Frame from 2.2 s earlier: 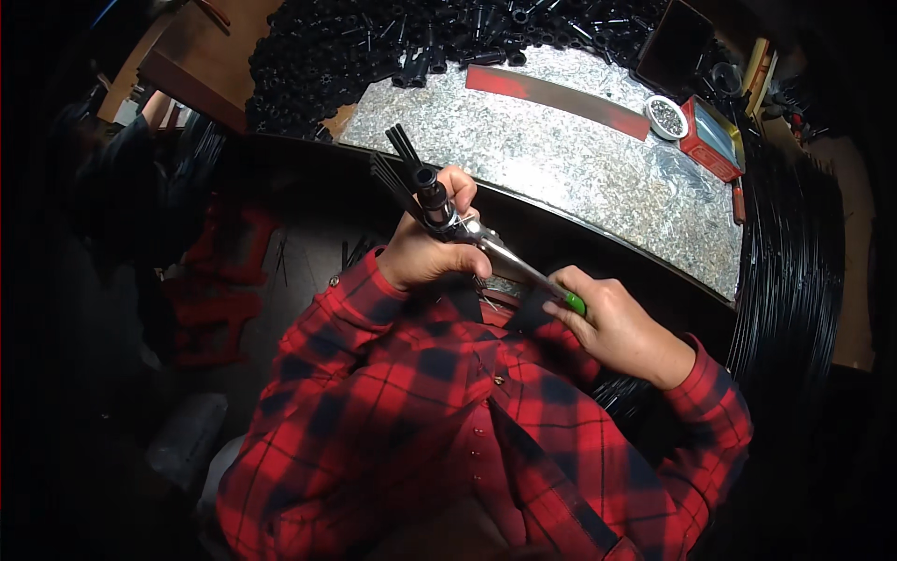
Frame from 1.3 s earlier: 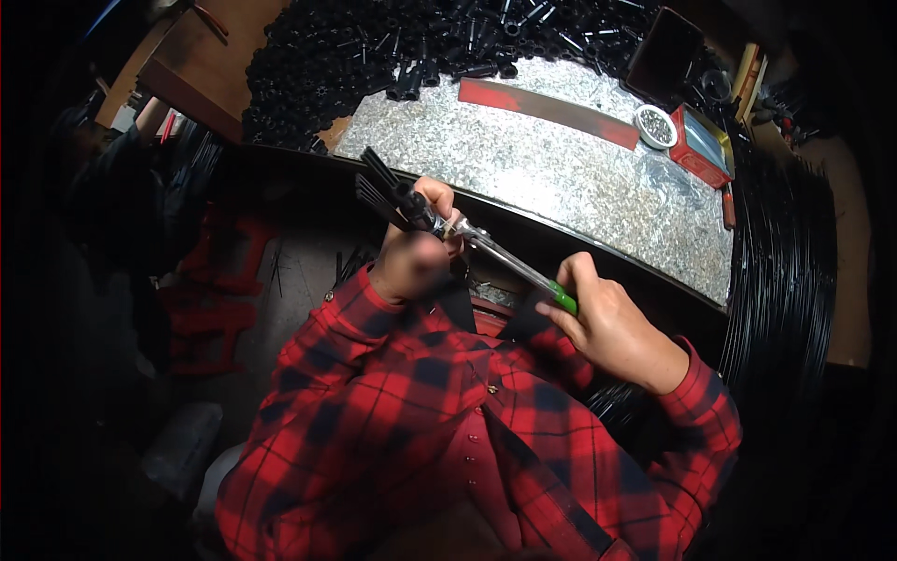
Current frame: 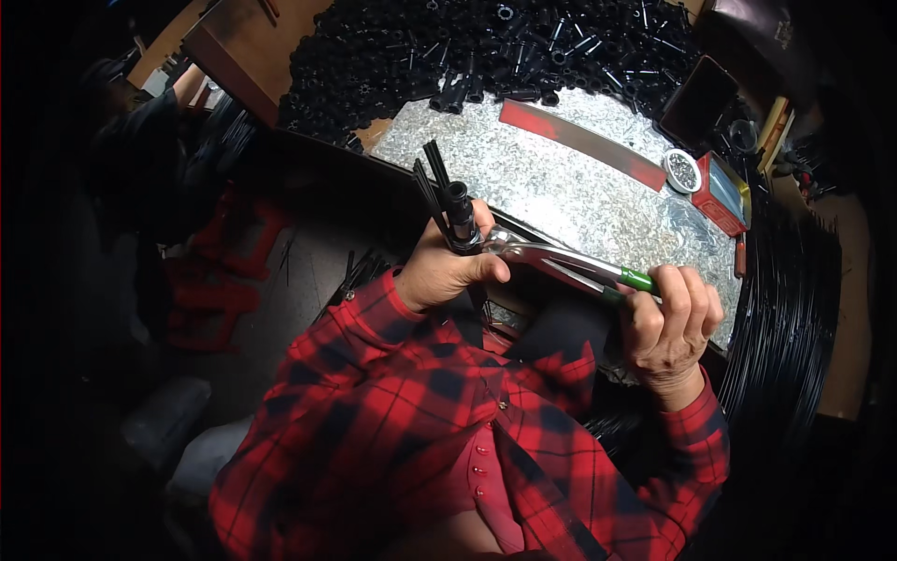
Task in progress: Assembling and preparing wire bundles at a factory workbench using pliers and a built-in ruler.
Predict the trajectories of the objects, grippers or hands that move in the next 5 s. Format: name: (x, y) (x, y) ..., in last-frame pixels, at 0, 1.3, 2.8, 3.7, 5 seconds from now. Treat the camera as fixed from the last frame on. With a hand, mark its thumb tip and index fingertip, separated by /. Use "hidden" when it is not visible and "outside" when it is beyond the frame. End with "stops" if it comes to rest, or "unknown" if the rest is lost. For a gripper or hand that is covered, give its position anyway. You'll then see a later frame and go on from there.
green-handled pincer pliers: (589, 272) (574, 306) (572, 298) (670, 157) (603, 256)
bundle of black wire ribs with a plastic sleeve: (461, 231) (479, 252) (509, 249) (508, 262) (509, 254)
left hand: (509, 277)/(482, 242) (509, 325)/(531, 264) (543, 307)/(547, 252) (539, 318)/(539, 239) (543, 311)/(538, 218)
right hand: (637, 288)/(643, 289) (584, 363)/(594, 348) (563, 329)/(579, 315) (693, 178)/(694, 178) (530, 273)/(530, 269)

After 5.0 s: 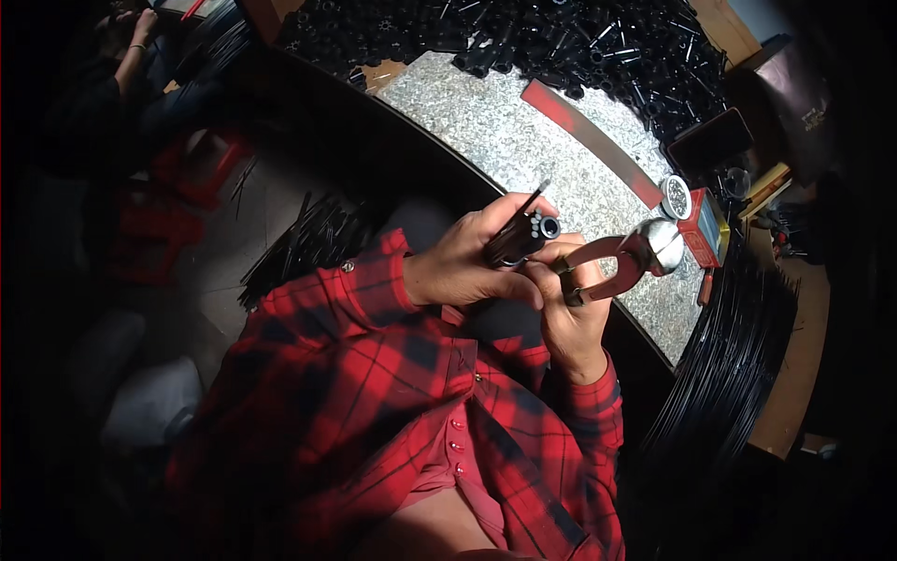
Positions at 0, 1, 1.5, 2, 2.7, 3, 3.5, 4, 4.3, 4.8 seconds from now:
green-handled pincer pliers: (611, 266) (624, 282) (618, 282) (612, 306) (602, 306) (589, 316) (600, 238) (571, 276) (574, 277) (557, 287)
bundle of black wire ribs with a plastic sleeve: (516, 240) (526, 247) (526, 248) (526, 248) (517, 243) (518, 244) (501, 225) (491, 208) stops
left hand: (542, 306)/(551, 211) (540, 318)/(557, 223) (542, 318)/(560, 223) (539, 313)/(555, 222) (538, 310)/(550, 223) (538, 306)/(548, 223) (523, 302)/(545, 215) (520, 284)/(529, 213) (521, 288)/(531, 201) (529, 284)/(529, 216)
right hand: (534, 265)/(536, 261) (537, 271)/(544, 263) (531, 273)/(541, 264) (529, 274)/(540, 269) (530, 271)/(534, 266) (529, 271)/(535, 264) (537, 280)/(545, 253) (609, 300)/(605, 251) (615, 290)/(614, 248) (572, 315)/(584, 255)

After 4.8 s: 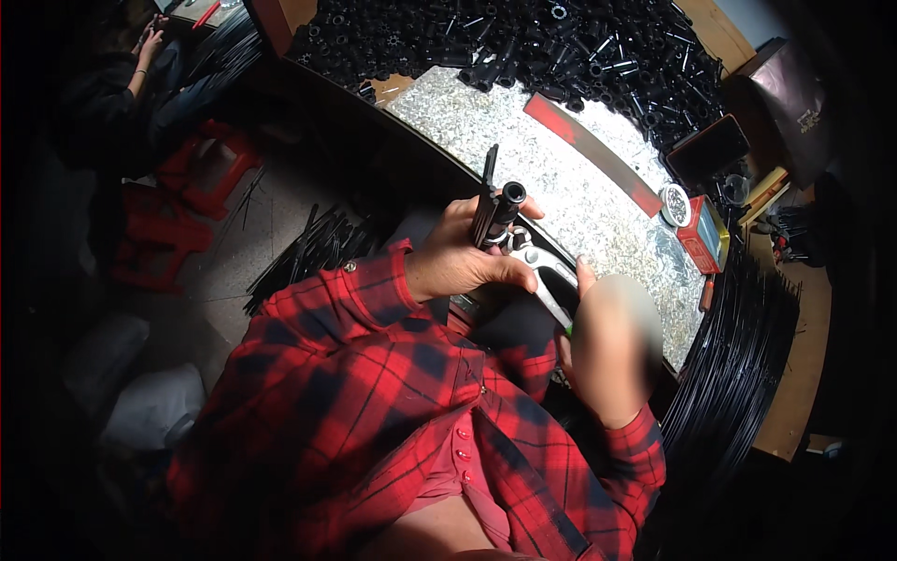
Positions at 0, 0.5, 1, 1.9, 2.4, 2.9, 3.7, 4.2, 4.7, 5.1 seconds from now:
green-handled pincer pliers: (561, 292) (560, 292) (557, 295) (564, 298) (576, 298) (575, 290) (554, 296) (600, 227) (612, 244) (612, 244)
bundle of black wire ribs with a plastic sleeve: (495, 217) (484, 230) (472, 236) (469, 248) (472, 253) (458, 228) (465, 236) (380, 153) (461, 201) (484, 218)
left hand: (533, 287)/(533, 223) (526, 296)/(532, 243) (519, 305)/(528, 256) (517, 313)/(529, 255) (518, 315)/(527, 259) (504, 303)/(518, 239) (516, 295)/(520, 254) (258, 93)/(409, 83) (315, 102)/(443, 102) (346, 117)/(485, 129)
right hand: (576, 319)/(586, 259) (577, 316)/(581, 257) (580, 314)/(578, 257) (589, 309)/(583, 257) (604, 310)/(592, 258) (591, 298)/(581, 251) (577, 315)/(569, 260) (573, 258)/(603, 224) (443, 272)/(433, 218) (420, 271)/(423, 238)

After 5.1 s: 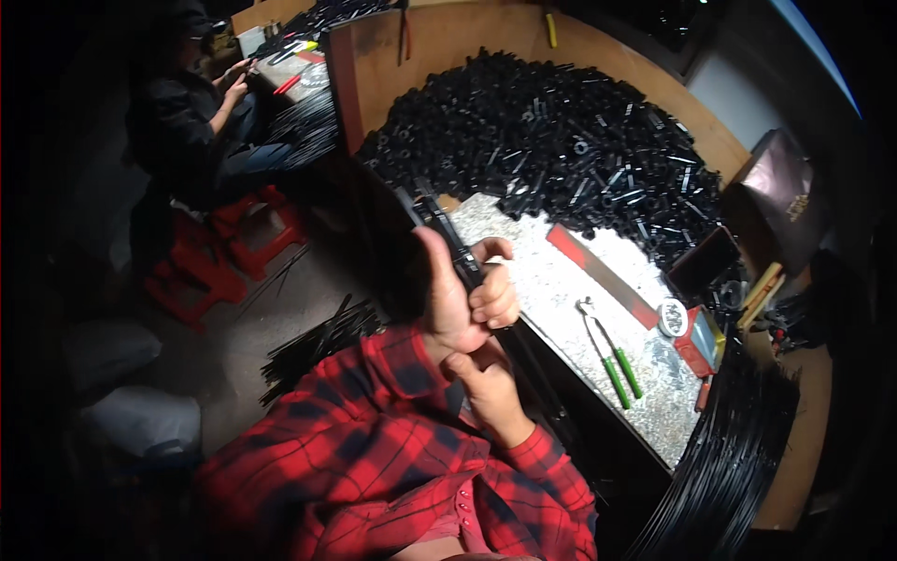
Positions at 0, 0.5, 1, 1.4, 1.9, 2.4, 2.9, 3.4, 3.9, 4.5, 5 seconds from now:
bundle of black wire ribs with a plastic sleeve: (502, 323) (486, 309) (536, 332) (588, 378) (535, 364) (581, 321) (592, 331) (598, 321) (603, 317) (591, 312) (585, 312)
small black plastic hub: hidden hidden hidden hidden hidden hidden hidden hidden (460, 183) (594, 259) (602, 272)
left hand: (411, 229)/(509, 254) (392, 223)/(495, 243) (440, 245)/(519, 264) (559, 371)/(563, 326) (589, 312)/(598, 300) (600, 300)/(605, 290) (617, 301)/(624, 297) (469, 180)/(470, 173) (465, 188)/(463, 183) (585, 262)/(607, 246) (594, 281)/(615, 263)
right hand: (446, 360)/(450, 336) (451, 387)/(452, 361) (616, 401)/(611, 365) (528, 386)/(534, 384) (478, 395)/(489, 398) (586, 323)/(577, 314) (602, 328)/(599, 310) (615, 305)/(618, 286) (614, 303)/(617, 288) (591, 305)/(595, 284) (585, 307)/(588, 295)

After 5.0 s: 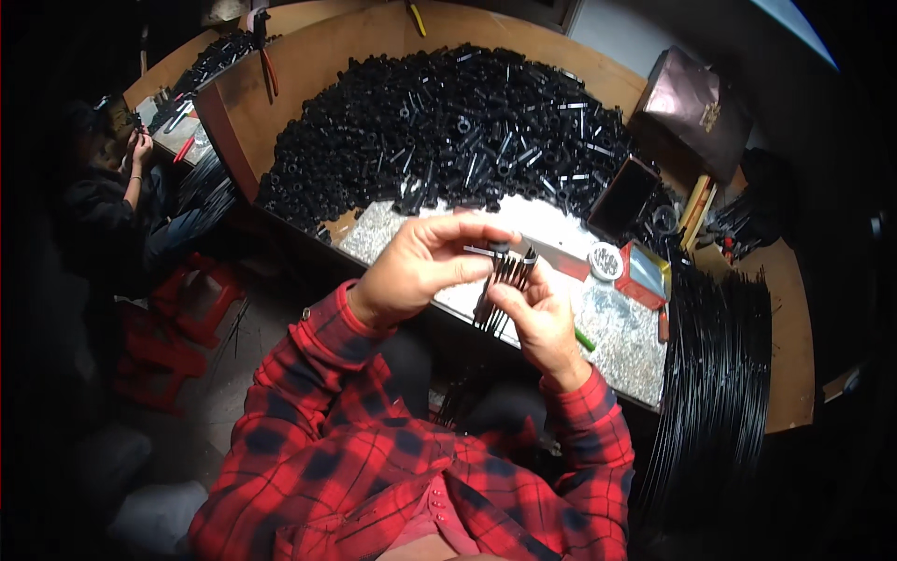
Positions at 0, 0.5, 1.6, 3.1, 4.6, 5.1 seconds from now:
green-handled pincer pliers: (575, 331) (575, 331) (575, 331) (575, 331) (540, 307) (554, 310)
bundle of black wire ribs with a plastic sleeve: (499, 292) (501, 289) (486, 331) (464, 305) (466, 326) (444, 327)
small black plastic hub: (499, 248) (501, 252) (509, 297) (465, 273) (470, 311) (446, 312)
left hand: (493, 260)/(511, 235) (494, 260)/(511, 242) (493, 292)/(524, 274) (466, 287)/(476, 266) (485, 327)/(477, 323) (480, 361)/(469, 310)
right hand: (497, 287)/(498, 273) (499, 286)/(491, 275) (490, 317)/(477, 306) (461, 311)/(472, 308) (549, 327)/(564, 323) (558, 339)/(573, 326)

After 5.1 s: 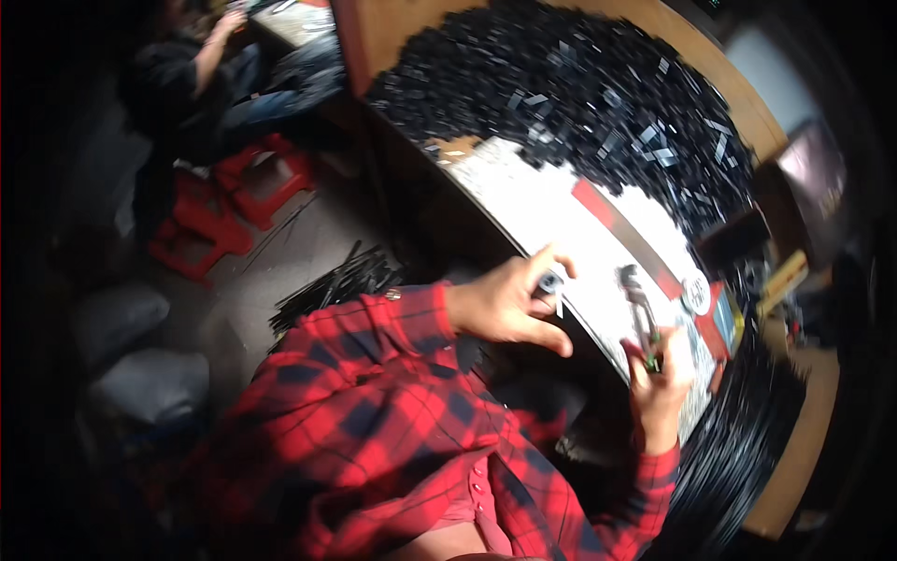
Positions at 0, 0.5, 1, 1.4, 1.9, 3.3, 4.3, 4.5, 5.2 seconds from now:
green-handled pincer pliers: (643, 321) (625, 329) (579, 359) (561, 393) (557, 387) (582, 376) (684, 273) (694, 260) (709, 258)
bundle of black wire ribs with a plastic sleeve: (541, 299) (534, 299) (522, 314) (513, 332) (514, 324) (537, 334) (525, 357) (529, 342) (524, 327)
small black plastic hub: (549, 283) (540, 284) (524, 299) (517, 317) (518, 310) (544, 323) (532, 346) (534, 331) (528, 317)
left hand: (566, 348)/(571, 290) (576, 338)/(571, 271) (543, 366)/(546, 311) (525, 388)/(531, 342) (518, 386)/(535, 342) (539, 401)/(574, 315) (533, 404)/(565, 324) (540, 395)/(569, 318) (543, 380)/(566, 301)
right hand: (633, 350)/(652, 343) (630, 336)/(658, 327) (578, 393)/(599, 381) (552, 416)/(568, 394) (554, 416)/(564, 402) (582, 391)/(592, 388) (696, 298)/(699, 296) (697, 287)/(701, 286) (687, 287)/(688, 295)

